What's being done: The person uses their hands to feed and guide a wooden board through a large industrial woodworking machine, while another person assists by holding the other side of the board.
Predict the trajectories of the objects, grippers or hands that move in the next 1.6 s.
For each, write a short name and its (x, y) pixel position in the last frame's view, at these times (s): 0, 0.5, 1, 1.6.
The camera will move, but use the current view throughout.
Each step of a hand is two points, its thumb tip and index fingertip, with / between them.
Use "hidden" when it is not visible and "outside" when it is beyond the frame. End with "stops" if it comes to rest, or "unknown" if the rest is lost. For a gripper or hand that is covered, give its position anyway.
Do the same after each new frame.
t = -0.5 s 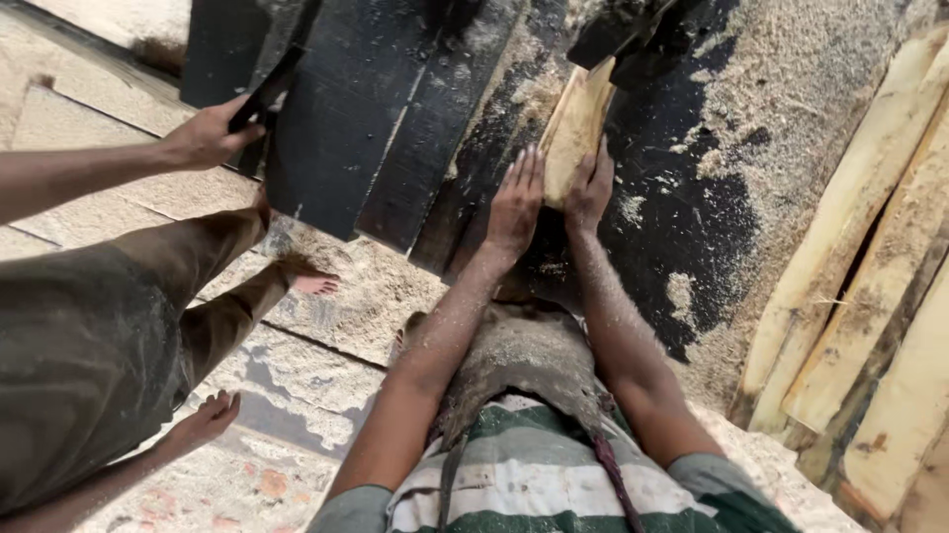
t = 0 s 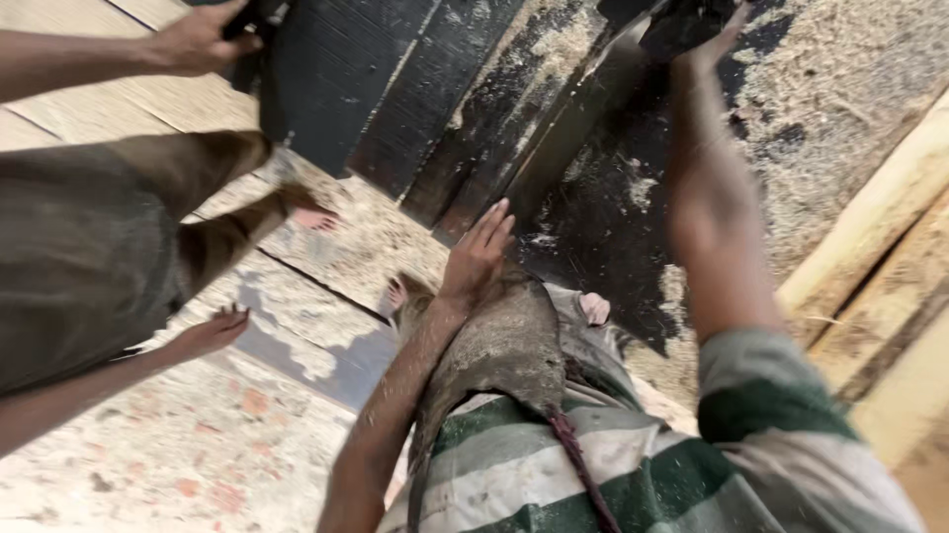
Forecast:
long pale wooden board: (628, 82) (701, 48) (582, 232) (476, 269)
left hand: (506, 243)/(507, 219) (437, 348)/(431, 332) (484, 361)/(478, 332) (407, 402)/(406, 387)
right hand: (699, 17)/(690, 28) (701, 183)/(704, 179) (552, 245)/(611, 217) (416, 331)/(474, 308)

